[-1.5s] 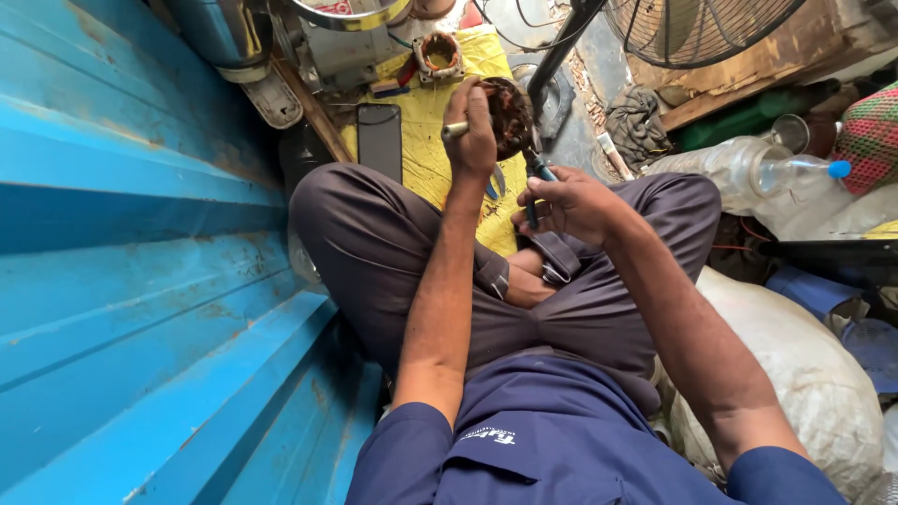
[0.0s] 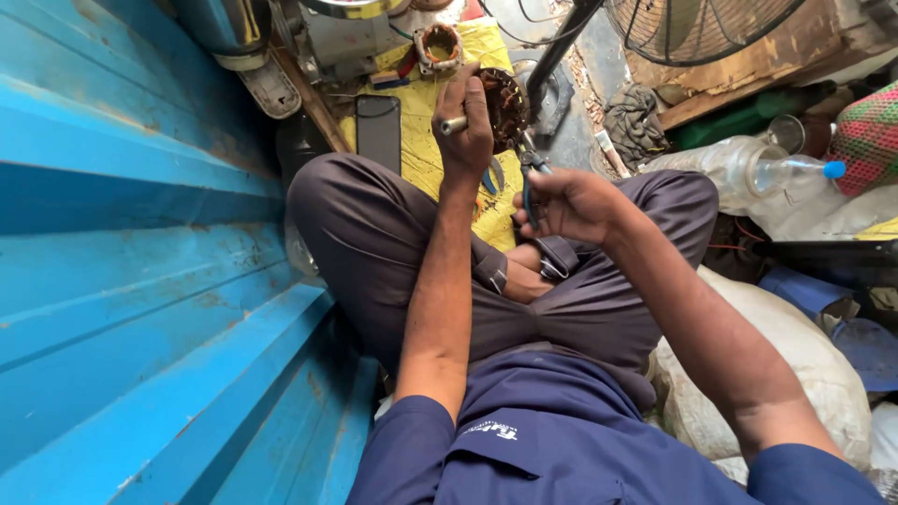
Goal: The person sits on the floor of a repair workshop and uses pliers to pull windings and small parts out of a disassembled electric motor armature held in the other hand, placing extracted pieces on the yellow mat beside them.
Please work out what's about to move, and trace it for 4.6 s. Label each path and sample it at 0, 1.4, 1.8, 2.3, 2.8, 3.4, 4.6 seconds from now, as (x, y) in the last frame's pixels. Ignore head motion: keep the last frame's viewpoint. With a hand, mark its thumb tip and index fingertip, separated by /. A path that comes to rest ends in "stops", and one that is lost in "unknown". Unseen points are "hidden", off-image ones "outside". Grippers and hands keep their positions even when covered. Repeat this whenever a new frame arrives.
round motor armature with shaft: (497, 109) (416, 83) (429, 102) (427, 111) (446, 116) (486, 124) (463, 117)
blue-handled long-nose pliers: (533, 164) (519, 110) (516, 130) (508, 123) (529, 189) (487, 212) (487, 212)
dark copper winding piece: hidden (498, 88) (490, 104) (483, 111) (486, 110) hidden hidden
left hand: (471, 80)/(474, 65) (401, 76)/(374, 67) (388, 95)/(391, 89) (386, 107)/(392, 104) (401, 105)/(407, 98) (461, 89)/(470, 90) (432, 87)/(439, 91)
right hand: (531, 175)/(525, 184) (512, 137)/(524, 139) (525, 152)/(534, 152) (530, 147)/(534, 148) (521, 195)/(529, 192) (508, 128)/(507, 112) (510, 181)/(500, 180)

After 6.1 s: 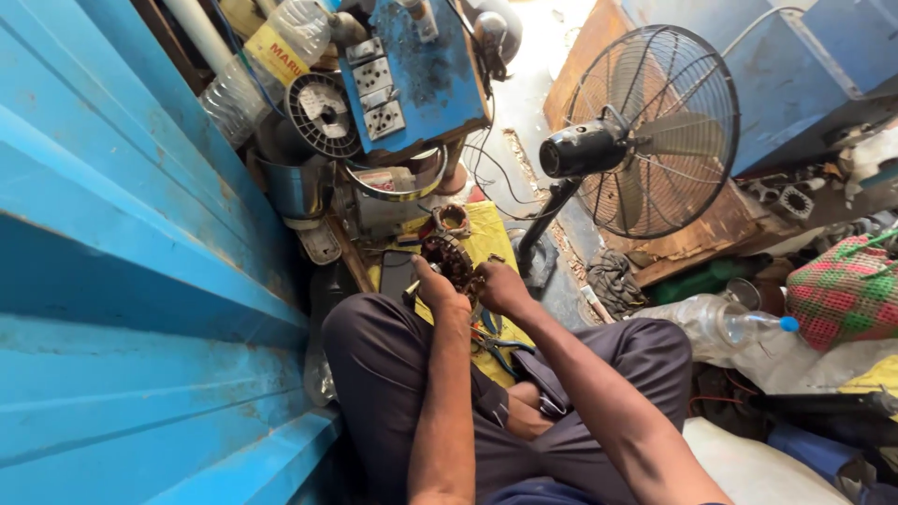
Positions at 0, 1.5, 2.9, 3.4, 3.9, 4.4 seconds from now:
round motor armature with shaft: (448, 261) (481, 271) (507, 277) stops
left hand: (413, 255)/(433, 251) (451, 254)/(468, 251) (480, 261)/(489, 259) (503, 257)/(490, 251) (497, 255)/(491, 252) (494, 253)/(488, 250)
right hand: (477, 281)/(478, 274) (503, 290)/(503, 276) (523, 283)/(529, 274) (538, 281)/(536, 270) (536, 285)/(536, 281) (528, 292)/(530, 287)

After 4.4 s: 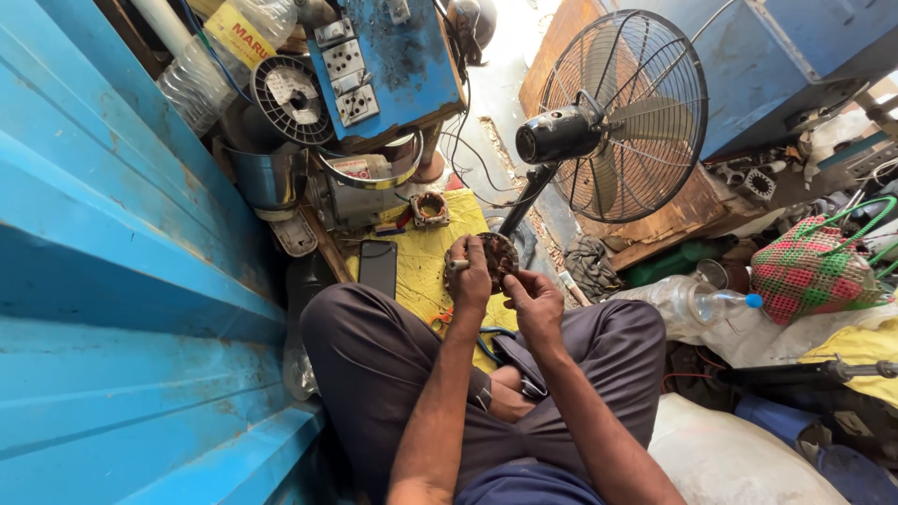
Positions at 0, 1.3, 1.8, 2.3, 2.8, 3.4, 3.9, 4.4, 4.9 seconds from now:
round motor armature with shaft: (491, 262) (505, 266) (503, 275) (482, 270) (473, 274) (468, 270) (455, 264) (470, 266) (467, 267)
blue-handled long-nose pliers: (488, 337) (488, 337) (488, 337) (488, 337) (488, 337) (479, 342) (515, 317) (505, 328) (495, 325)
left hand: (475, 240)/(469, 238) (467, 247)/(500, 250) (490, 263)/(488, 249) (469, 248)/(460, 242) (448, 248)/(452, 245) (442, 252)/(458, 246) (434, 245)/(436, 239) (454, 249)/(447, 260) (451, 251)/(447, 259)
right hand: (509, 278)/(511, 273) (501, 292)/(521, 264) (527, 276)/(520, 270) (496, 296)/(499, 284) (490, 312)/(492, 294) (488, 356)/(490, 343) (515, 337)/(507, 342) (510, 345)/(510, 358) (507, 329)/(495, 350)

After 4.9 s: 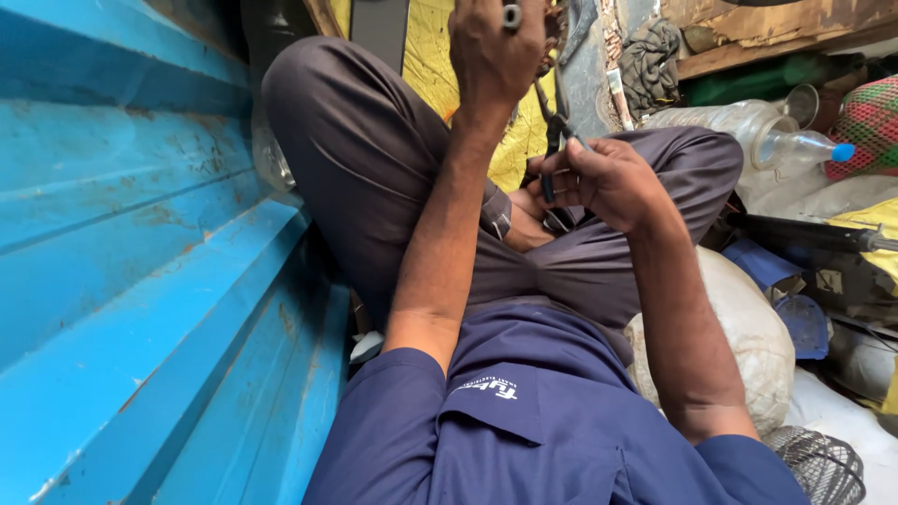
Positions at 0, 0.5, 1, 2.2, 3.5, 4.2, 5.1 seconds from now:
round motor armature with shaft: (546, 28) (537, 11) (573, 20) (518, 14) (528, 30) (550, 40) (551, 36)
blue-handled long-nose pliers: (557, 132) (573, 136) (585, 121) (594, 142) (576, 127) (577, 149) (575, 124)
left hand: outside/(518, 6) outside outside outside (499, 14)/outside outside outside
right hand: (573, 141)/(545, 165) (592, 139)/(564, 168) (607, 126)/(594, 174) (587, 167)/(566, 159) (581, 145)/(560, 157) (558, 179)/(559, 186) (573, 136)/(561, 143)

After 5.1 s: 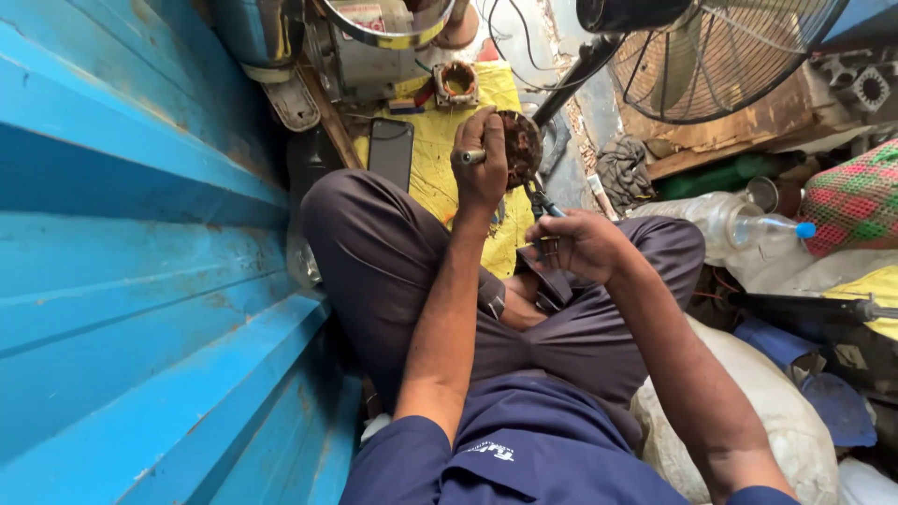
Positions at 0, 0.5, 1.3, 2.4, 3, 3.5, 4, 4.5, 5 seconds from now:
round motor armature with shaft: (511, 149) (503, 144) (510, 139) (480, 158) (445, 131) (466, 135) (476, 136) (484, 150) (491, 156)
blue-handled long-nose pliers: (542, 208) (529, 187) (532, 203) (524, 198) (542, 150) (543, 148) (565, 206) (566, 216) (560, 235)
left hand: (493, 119)/(492, 109) (501, 120)/(496, 124) (494, 106)/(488, 98) (492, 121)/(484, 126) (403, 134)/(442, 115) (422, 132)/(444, 115) (440, 126)/(490, 101) (466, 129)/(516, 119) (479, 128)/(523, 123)
right hand: (544, 218)/(536, 224) (551, 205)/(550, 198) (526, 218)/(520, 225) (544, 208)/(546, 206) (558, 165)/(567, 162) (582, 166)/(587, 163) (569, 229)/(555, 232) (574, 239)/(558, 240) (568, 256)/(548, 251)

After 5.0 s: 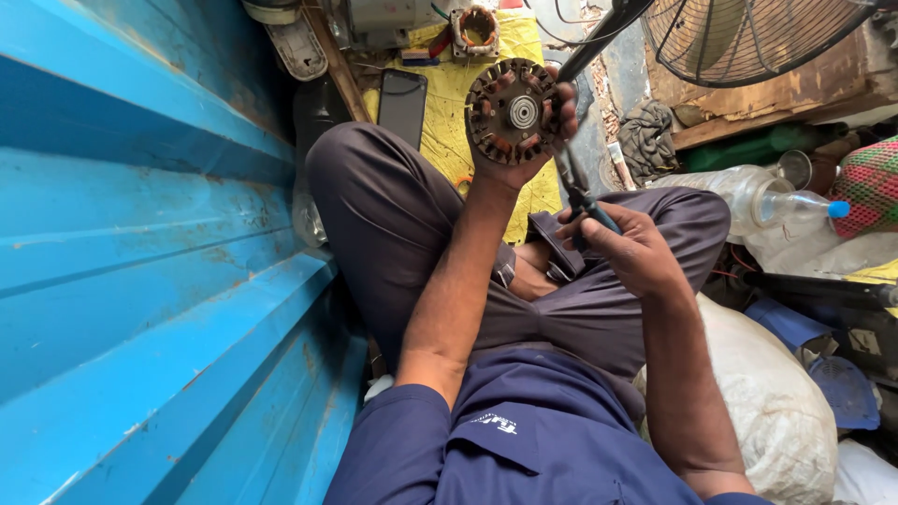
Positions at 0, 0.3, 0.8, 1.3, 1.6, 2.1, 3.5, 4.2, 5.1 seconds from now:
round motor armature with shaft: (515, 111) (519, 114) (521, 118) (525, 110) (531, 107) (562, 132) (541, 118) (533, 114) (525, 119)
blue-handled long-nose pliers: (581, 201) (576, 200) (564, 189) (573, 203) (554, 205) (561, 192) (569, 185) (604, 197) (548, 188)
left hand: (504, 79)/(553, 76) (497, 89)/(558, 76) (501, 93)/(554, 83) (494, 81)/(512, 99) (500, 75)/(522, 87) (532, 98)/(544, 135) (536, 91)/(529, 74) (508, 91)/(549, 81) (499, 99)/(540, 72)
right hand: (587, 223)/(566, 217) (582, 219)/(567, 222) (561, 205)/(560, 213) (585, 212)/(567, 226) (564, 216)/(546, 226) (554, 209)/(558, 217) (590, 186)/(585, 215) (616, 210)/(590, 212) (565, 195)/(541, 199)

